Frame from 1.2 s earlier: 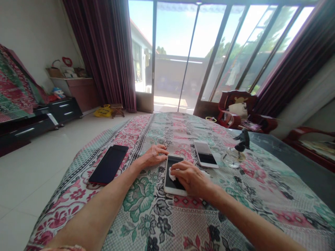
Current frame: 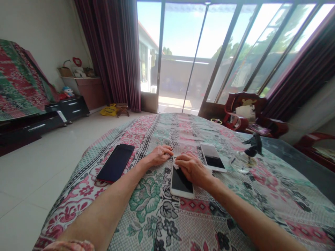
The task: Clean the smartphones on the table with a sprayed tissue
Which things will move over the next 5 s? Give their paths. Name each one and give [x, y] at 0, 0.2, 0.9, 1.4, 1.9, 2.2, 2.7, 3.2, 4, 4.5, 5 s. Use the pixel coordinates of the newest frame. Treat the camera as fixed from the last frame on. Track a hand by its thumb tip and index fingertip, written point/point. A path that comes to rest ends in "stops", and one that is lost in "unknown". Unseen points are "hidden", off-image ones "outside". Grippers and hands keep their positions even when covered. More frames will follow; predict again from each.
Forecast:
white tissue: [176, 164] [177, 169] [180, 161] [185, 163] [180, 161] [176, 159] [176, 167] [176, 176] [176, 183] [175, 191] [177, 193]
right hand: [179, 165]/[174, 166] [181, 169]/[175, 172] [183, 161]/[178, 164] [187, 161]/[183, 165] [182, 160]/[178, 164] [180, 160]/[173, 159] [180, 165]/[174, 167] [179, 173]/[173, 176] [179, 183]/[172, 184] [182, 193]/[172, 195] [184, 192]/[176, 196]

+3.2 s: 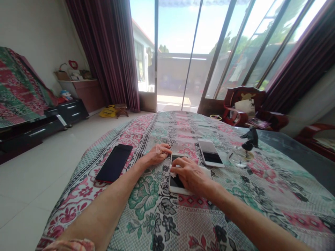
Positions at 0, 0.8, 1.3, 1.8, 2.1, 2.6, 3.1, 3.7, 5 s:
white tissue: [173, 174] [173, 181] [173, 188] [174, 190] [173, 190] [189, 190] [175, 190] [189, 188] [180, 168]
right hand: [176, 171]/[171, 174] [176, 180]/[170, 182] [179, 190]/[170, 193] [181, 189]/[174, 193] [179, 188]/[171, 193] [197, 191]/[185, 195] [182, 193]/[177, 197] [194, 191]/[191, 198] [183, 170]/[181, 172]

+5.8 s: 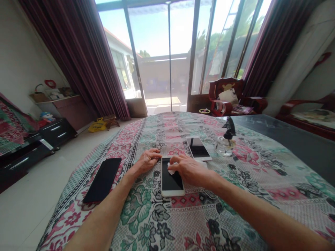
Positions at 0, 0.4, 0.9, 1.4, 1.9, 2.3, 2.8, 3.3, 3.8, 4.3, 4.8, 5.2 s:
white tissue: [171, 169] [167, 159] [169, 168] [166, 169] [170, 186] [166, 186] [165, 161] [165, 183] [176, 169] [176, 160] [181, 186] [172, 159]
right hand: [177, 170]/[171, 175] [173, 163]/[166, 163] [173, 171]/[167, 172] [171, 169]/[164, 170] [175, 191]/[168, 189] [169, 191]/[163, 188] [168, 161]/[161, 161] [167, 188]/[163, 187] [180, 170]/[173, 169] [179, 164]/[175, 165] [185, 189]/[178, 188] [176, 162]/[172, 163]

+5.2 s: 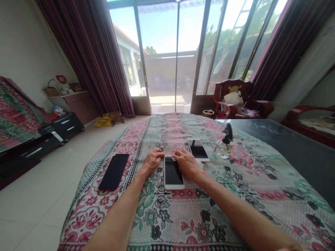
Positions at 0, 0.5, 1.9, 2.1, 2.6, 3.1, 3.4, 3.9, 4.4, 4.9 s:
white tissue: [174, 158] [171, 162] [167, 161] [168, 160] [166, 160] [166, 177] [167, 176] [167, 172] [168, 185] [173, 163]
right hand: [177, 161]/[174, 161] [174, 163]/[169, 163] [170, 162]/[164, 161] [173, 162]/[167, 162] [170, 162]/[164, 159] [170, 183]/[165, 179] [170, 179]/[164, 176] [170, 172]/[164, 172] [170, 186]/[164, 183] [177, 166]/[171, 165]

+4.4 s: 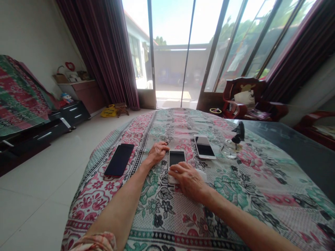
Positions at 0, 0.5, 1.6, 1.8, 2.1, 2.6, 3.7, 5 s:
white tissue: [172, 178] [179, 158] [184, 168] [186, 177] [178, 177] [182, 175] [177, 183] [173, 172]
right hand: [174, 180]/[168, 176] [182, 161]/[176, 160] [190, 172]/[182, 169] [193, 182]/[183, 179] [182, 183]/[175, 181] [186, 177]/[178, 179] [184, 186]/[177, 187] [175, 174]/[171, 175]

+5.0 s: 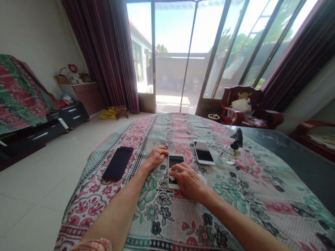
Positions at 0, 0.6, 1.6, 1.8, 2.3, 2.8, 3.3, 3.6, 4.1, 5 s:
white tissue: [172, 176] [171, 159] [179, 158] [180, 161] [183, 183] [172, 185] [175, 179] [177, 172] [171, 164] [171, 159]
right hand: [174, 179]/[170, 180] [173, 159]/[168, 161] [183, 160]/[178, 161] [184, 162]/[178, 164] [186, 185]/[180, 187] [177, 188]/[171, 190] [180, 184]/[174, 185] [180, 173]/[175, 175] [175, 166]/[171, 168] [173, 159]/[169, 161]

